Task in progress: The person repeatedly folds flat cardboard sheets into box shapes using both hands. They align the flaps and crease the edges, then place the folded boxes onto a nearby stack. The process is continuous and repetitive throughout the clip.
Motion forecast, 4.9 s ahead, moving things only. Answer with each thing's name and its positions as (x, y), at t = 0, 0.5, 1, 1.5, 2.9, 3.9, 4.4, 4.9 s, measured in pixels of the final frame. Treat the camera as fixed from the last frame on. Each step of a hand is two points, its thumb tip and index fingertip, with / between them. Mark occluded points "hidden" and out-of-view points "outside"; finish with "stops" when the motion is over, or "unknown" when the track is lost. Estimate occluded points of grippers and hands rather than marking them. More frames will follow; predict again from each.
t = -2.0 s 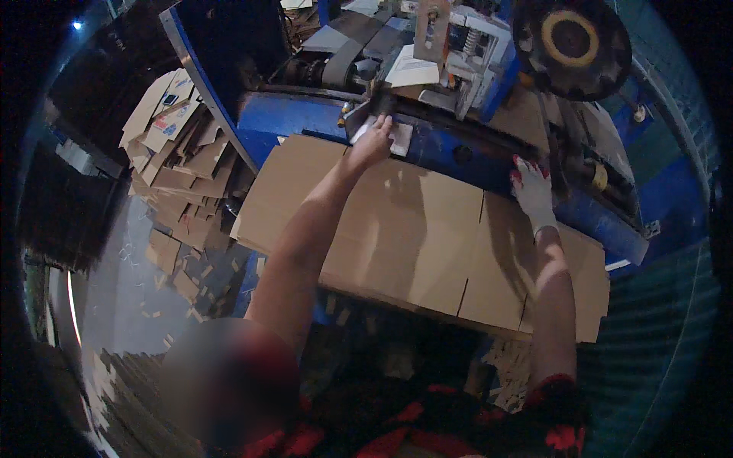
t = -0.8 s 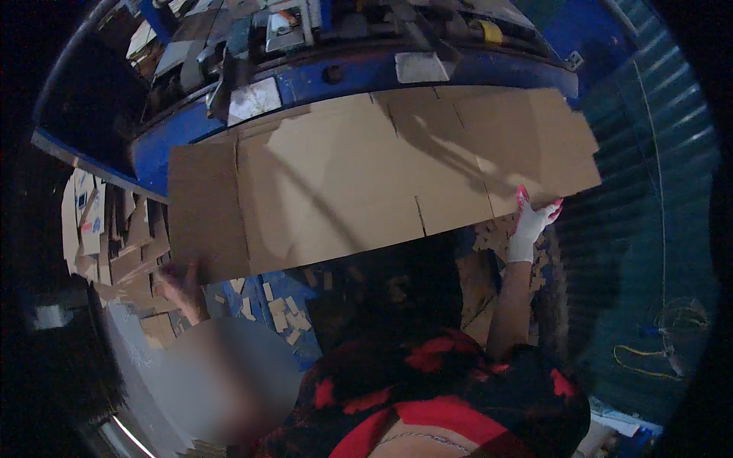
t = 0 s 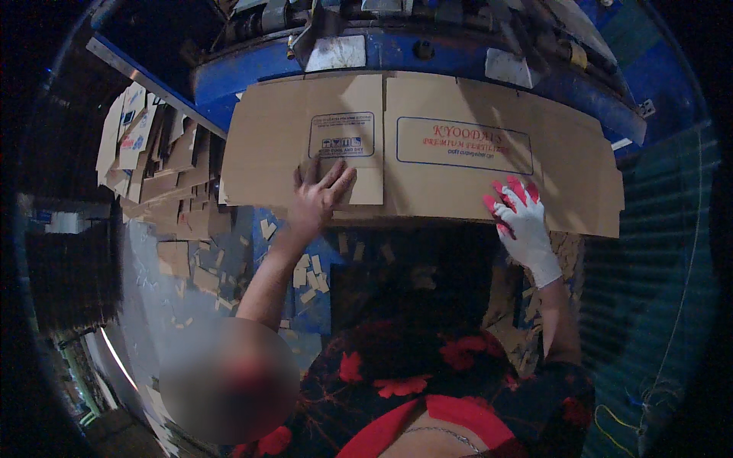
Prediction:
printed cardboard box blank: (421, 147) (425, 149) (425, 144) (431, 80) hidden hidden hidden hidden
printed cardboard box blank: (263, 143) (263, 143) (263, 143) (263, 143) (482, 168) (435, 162) (439, 158) (426, 157)
left hand: (333, 194)/(352, 169) (327, 197)/(346, 176) (279, 177)/(297, 136) (319, 118)/(337, 93) (268, 134)/(257, 119) (351, 217)/(371, 187) (334, 163)/(315, 137) (342, 169)/(316, 141)
right hand: (502, 226)/(496, 205) (488, 236)/(490, 202) (502, 223)/(494, 200) (502, 138)/(493, 118) (574, 237)/(586, 245) (502, 235)/(490, 209) (530, 178)/(546, 166) (524, 180)/(542, 167)

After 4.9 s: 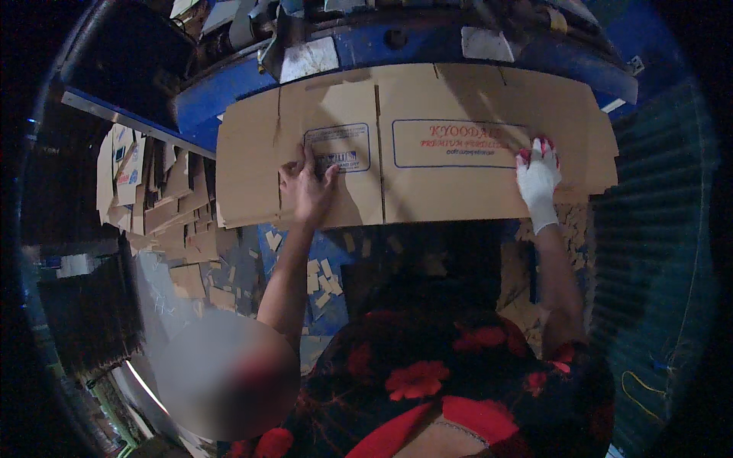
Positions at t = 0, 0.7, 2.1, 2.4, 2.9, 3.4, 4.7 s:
printed cardboard box blank: (418, 147) (447, 137) (430, 105) (405, 58) outside hidden hidden
printed cardboard box blank: (250, 160) (250, 160) (250, 160) (250, 160) (250, 160) (386, 152) (407, 143)
left hand: (336, 170)/(307, 146) (289, 130)/(287, 137) (327, 167)/(320, 130) (322, 118)/(315, 84) (336, 42)/(318, 23) (264, 207)/(238, 204) (330, 202)/(343, 176)
right hand: (522, 157)/(539, 141) (524, 133)/(524, 134) (509, 173)/(496, 153) (492, 113)/(474, 93) (471, 29)/(454, 11) (552, 187)/(568, 165) (490, 224)/(483, 191)

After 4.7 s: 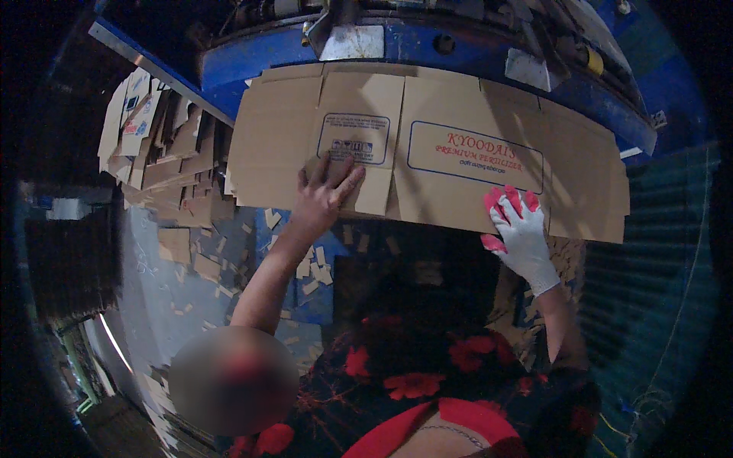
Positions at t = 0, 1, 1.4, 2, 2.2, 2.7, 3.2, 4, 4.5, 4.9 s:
printed cardboard box blank: (429, 149) (461, 111) (452, 48) hidden hidden hidden hidden hidden hidden hidden
printed cardboard box blank: (275, 143) (275, 143) (275, 143) (419, 140) (413, 164) (446, 163) (445, 157) (451, 112) (448, 40) hidden
left hand: (341, 193)/(360, 169) (323, 151)/(332, 116) (344, 78)/(356, 57) (272, 155)/(247, 146) (267, 195)/(239, 185) (270, 200)/(246, 177) (364, 214)/(389, 188) (336, 140)/(353, 116) (347, 59)/(366, 37) (287, 131)/(273, 113)
right hand: (494, 242)/(494, 210) (525, 205)/(514, 183) (514, 115)/(502, 97) (576, 178)/(599, 160) (581, 244)/(613, 250) (580, 255)/(596, 243) (504, 238)/(496, 220) (518, 178)/(508, 159) (508, 84)/(492, 66) (551, 133)/(560, 108)

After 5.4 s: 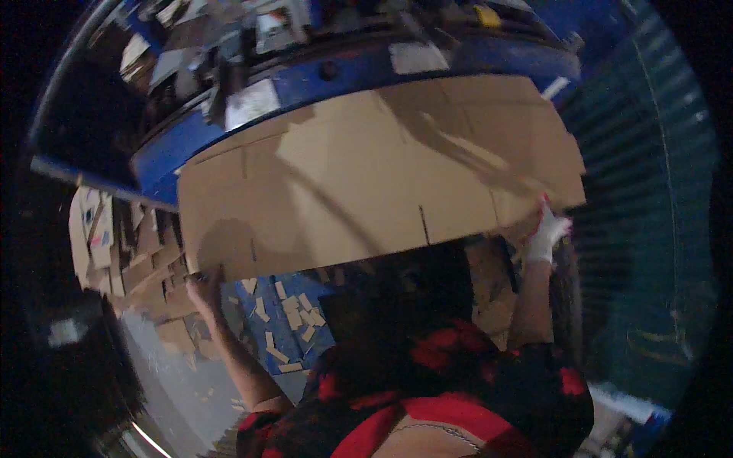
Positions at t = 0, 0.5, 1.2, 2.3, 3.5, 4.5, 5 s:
printed cardboard box blank: (372, 172) (373, 172) (355, 134) hidden hidden hidden hidden
printed cardboard box blank: hidden (215, 213) (215, 213) (400, 155) (391, 162) (362, 198) (361, 195)
left hand: (217, 268)/(206, 275) (282, 255)/(267, 222) (265, 202)/(263, 172) (218, 214)/(208, 211) (201, 276)/(193, 240) (303, 268)/(317, 236) (304, 266)/(311, 237)
right hand: (543, 196)/(560, 198) (447, 235)/(440, 203) (446, 174)/(428, 160) (540, 110)/(565, 106) (568, 160)/(591, 161) (458, 230)/(429, 220) (460, 245)/(435, 222)

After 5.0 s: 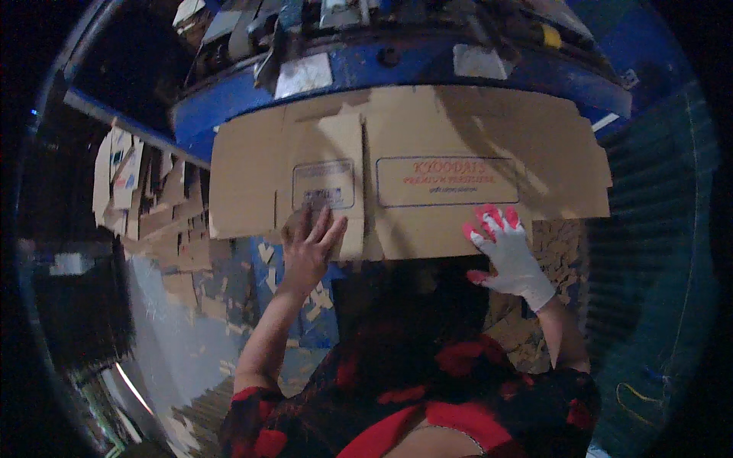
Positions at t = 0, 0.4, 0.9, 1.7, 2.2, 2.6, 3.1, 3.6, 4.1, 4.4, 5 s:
printed cardboard box blank: (401, 185) (406, 120) (384, 47) hidden hidden hidden hidden hidden hidden hidden hidden
printed cardboard box blank: (246, 172) (246, 172) (246, 172) (384, 153) (391, 144) (409, 142) (409, 142) (409, 142) (409, 142) (409, 142) (406, 150)
left hand: (329, 244)/(343, 217) (299, 173)/(314, 136) (311, 81)/(316, 56) (244, 192)/(222, 186) (243, 187)/(223, 180) (129, 33)/(108, 32) (102, 23)/(92, 29) (103, 32)/(95, 34) (179, 106)/(171, 91) (240, 191)/(226, 185) (205, 205)/(189, 209)
right hand: (489, 258)/(469, 228) (495, 185)/(479, 165) (465, 79)/(447, 62) (558, 185)/(571, 191) (553, 178)/(574, 190) (404, 192)/(412, 166) (382, 199)/(390, 170) (386, 194)/(398, 165) (389, 190)/(405, 160) (418, 204)/(443, 172) (547, 194)/(566, 190)

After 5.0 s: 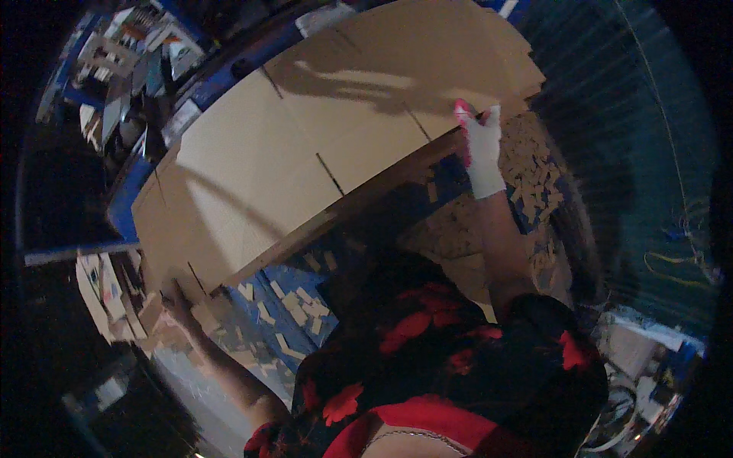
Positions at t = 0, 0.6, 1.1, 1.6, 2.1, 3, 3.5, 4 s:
printed cardboard box blank: (315, 137) (310, 136) (311, 130) (306, 125) (321, 135) (264, 53) hidden hidden
left hand: (174, 281)/(165, 292) (181, 274)/(165, 291) (174, 295)/(171, 297) (187, 280)/(172, 274) (203, 282)/(184, 265) (191, 131)/(181, 112) (185, 217)/(163, 223) (197, 219)/(174, 235)
right hand: (455, 109)/(477, 95) (465, 106)/(483, 90) (464, 107)/(490, 88) (456, 102)/(488, 89) (467, 126)/(495, 95) (326, 38)/(305, 36) (414, 64)/(411, 42) (335, 107)/(312, 83)

